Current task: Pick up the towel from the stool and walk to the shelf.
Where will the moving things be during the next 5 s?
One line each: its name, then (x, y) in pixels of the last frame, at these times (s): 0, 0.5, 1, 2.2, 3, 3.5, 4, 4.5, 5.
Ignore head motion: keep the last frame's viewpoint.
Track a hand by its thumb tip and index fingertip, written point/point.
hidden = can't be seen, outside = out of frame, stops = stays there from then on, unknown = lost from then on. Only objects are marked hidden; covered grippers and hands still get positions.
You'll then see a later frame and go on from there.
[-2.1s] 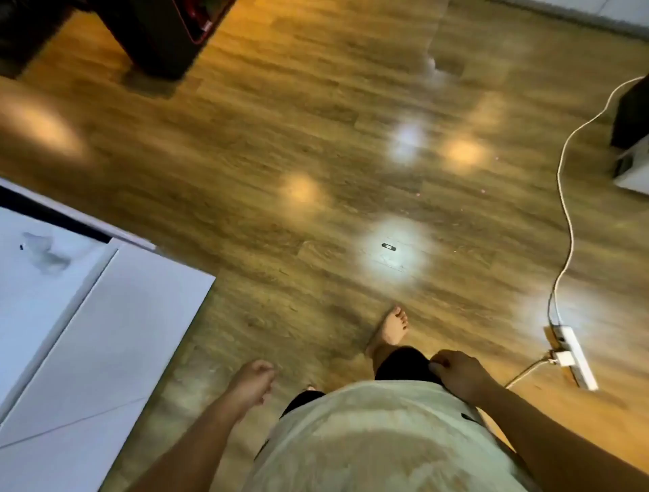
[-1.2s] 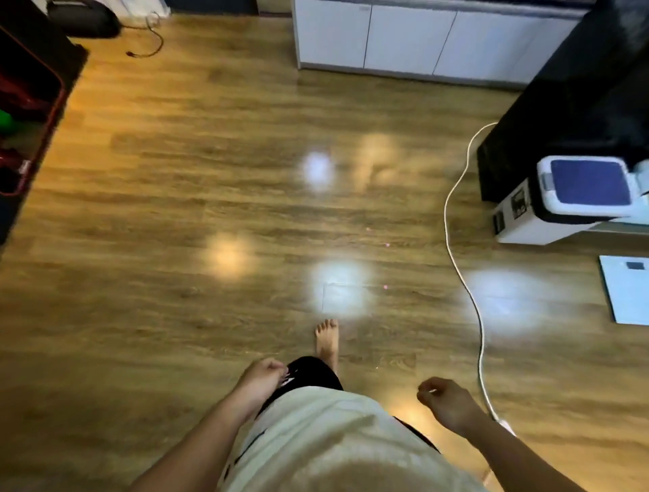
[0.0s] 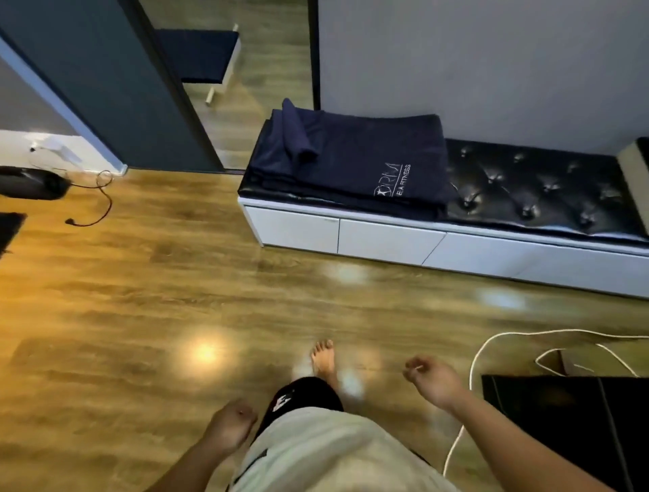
stack of folded navy towels: (350, 162) (350, 162) (350, 162) (350, 153) (349, 137) (293, 132) (284, 215) (275, 412) outside
navy towel with white logo: (353, 155) (353, 155) (353, 155) (350, 147) (346, 130) (289, 124) (282, 207) (271, 416) outside
left hand: (256, 406)/(255, 414) (339, 210)/(336, 209) (324, 171)/(321, 159) (289, 128)/(278, 149) (276, 132)/(269, 144) (221, 160)/(220, 170) (259, 294)/(264, 304) outside outside
right hand: (403, 364)/(404, 365) (389, 207)/(388, 209) (396, 173)/(394, 173) (417, 151)/(420, 169) (399, 119)/(406, 129) (324, 90)/(324, 92) (270, 150)/(262, 149) (230, 322)/(221, 314) outside

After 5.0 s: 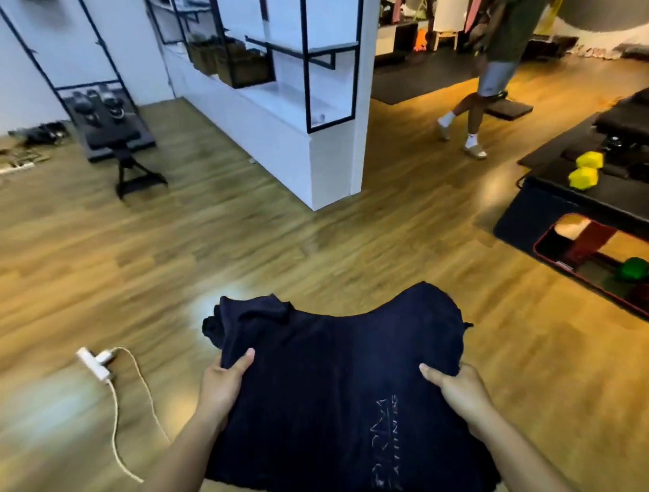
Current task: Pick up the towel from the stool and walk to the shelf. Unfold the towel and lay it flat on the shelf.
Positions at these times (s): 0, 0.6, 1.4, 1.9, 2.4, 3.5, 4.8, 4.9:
stack of folded navy towels: (343, 396) (256, 243) (205, 146) (202, 115) (206, 98) (266, 73) (287, 91) (287, 90)
navy towel with white logo: (343, 391) (255, 240) (204, 144) (202, 113) (205, 94) (265, 69) (286, 87) (285, 86)
left hand: (251, 344)/(250, 348) (186, 231)/(185, 235) (161, 133)/(160, 136) (173, 103)/(173, 109) (196, 81)/(198, 87) (258, 57)/(260, 59) (265, 90)/(263, 93) (265, 89)/(265, 91)
right hand: (416, 357)/(422, 351) (298, 212)/(303, 211) (243, 139)/(247, 140) (236, 113)/(240, 114) (233, 96)/(242, 101) (285, 75)/(293, 80) (291, 108)/(293, 113) (292, 107)/(293, 109)

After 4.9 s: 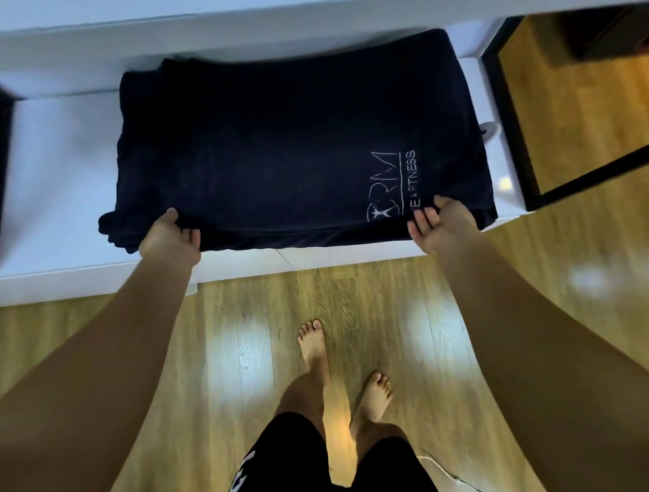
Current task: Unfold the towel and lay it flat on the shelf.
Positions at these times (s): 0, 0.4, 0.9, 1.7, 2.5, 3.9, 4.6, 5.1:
stack of folded navy towels: (299, 150) outside stops
navy towel with white logo: (299, 144) (306, 142) (305, 152) (324, 241) (336, 23) outside outside outside
left hand: (176, 205)/(172, 207) (170, 206)/(173, 212) (134, 215)/(134, 220) outside outside outside outside outside
right hand: (435, 198)/(430, 198) (442, 181)/(431, 191) (457, 185)/(450, 191) outside outside outside outside outside

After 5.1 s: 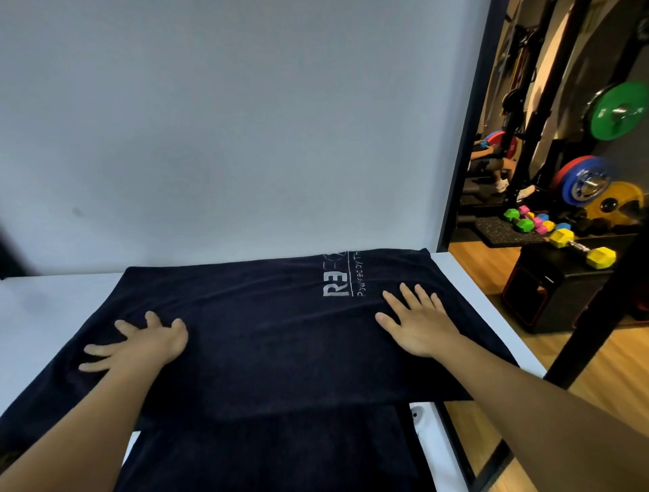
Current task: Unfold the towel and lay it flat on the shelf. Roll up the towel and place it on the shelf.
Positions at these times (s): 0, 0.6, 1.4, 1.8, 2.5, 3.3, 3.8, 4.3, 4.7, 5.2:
navy towel with white logo: (274, 340) (267, 339) (293, 333) (300, 333) (309, 316) (297, 315) (295, 312) (301, 311) (297, 312) (292, 301)
left hand: (184, 319)/(157, 311) (385, 311)/(380, 285) (410, 305)/(399, 280) (419, 302)/(415, 278) (432, 278)/(421, 259) (431, 282)/(441, 274) (434, 278)/(433, 266) (437, 282)/(429, 262) (423, 278)/(424, 276) (433, 252)/(417, 266)
right hand: (379, 312)/(386, 289) (423, 330)/(443, 308) (458, 344)/(479, 348) (488, 367)/(482, 341) (473, 360)/(465, 331) (450, 330)/(462, 319) (464, 319)/(478, 322) (461, 340)/(494, 344) (467, 347)/(465, 337) (461, 394)/(448, 354)

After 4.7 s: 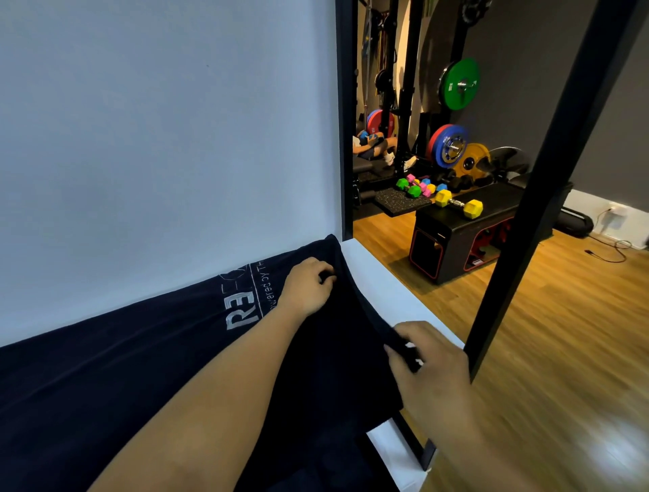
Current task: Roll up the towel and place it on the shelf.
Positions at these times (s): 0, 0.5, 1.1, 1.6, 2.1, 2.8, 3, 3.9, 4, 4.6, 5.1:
navy towel with white logo: (188, 365) (179, 351) (286, 360) (285, 357) (288, 355) (294, 363) (310, 359) (238, 382) (243, 379) (240, 388) (250, 387)
left hand: (332, 275)/(334, 271) (337, 245)/(325, 262) (329, 240)/(317, 253) (298, 255)/(302, 252) (296, 248)/(296, 247) (317, 252)/(315, 255) (318, 257)/(321, 258) (276, 260)/(281, 255) (283, 257)/(282, 253) (277, 268)/(273, 266) (283, 267)/(276, 251)
right hand: (389, 347)/(384, 338) (393, 394)/(372, 356) (387, 400)/(365, 371) (390, 403)/(370, 378) (376, 403)/(368, 388) (378, 359)/(392, 359) (375, 368)/(388, 373) (328, 380)/(344, 404) (331, 380)/(348, 379) (313, 387)/(317, 358) (340, 403)/(330, 378)

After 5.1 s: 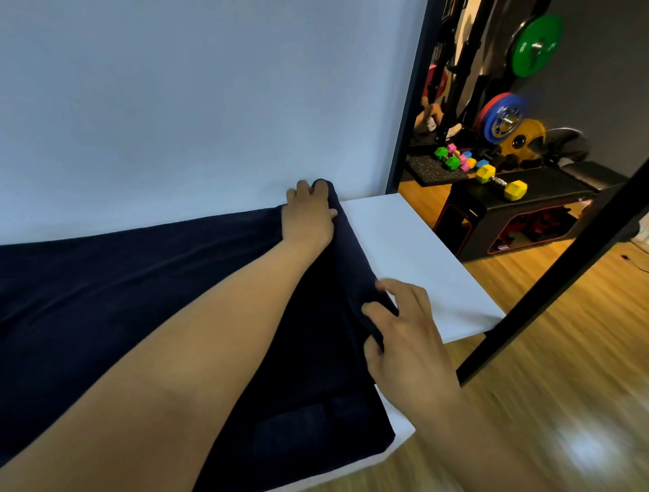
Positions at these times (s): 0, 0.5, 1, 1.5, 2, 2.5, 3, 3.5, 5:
navy towel with white logo: (284, 314) (182, 280) (178, 290) (161, 283) (163, 293) (164, 287) (177, 291) (249, 315) (277, 301)
left hand: (326, 208)/(322, 190) (332, 215)/(326, 215) (324, 205)/(311, 204) (322, 206)/(315, 206) (302, 207)/(293, 214) (313, 202)/(300, 200) (299, 208)/(286, 216) (298, 200)/(300, 196) (319, 213)/(291, 196)
right hand: (373, 344)/(366, 319) (332, 338)/(345, 357) (362, 297)/(377, 264) (351, 352)/(336, 341) (321, 303)/(345, 258) (332, 324)/(329, 279) (314, 292)/(337, 258) (333, 303)/(327, 260) (322, 310)/(337, 248)

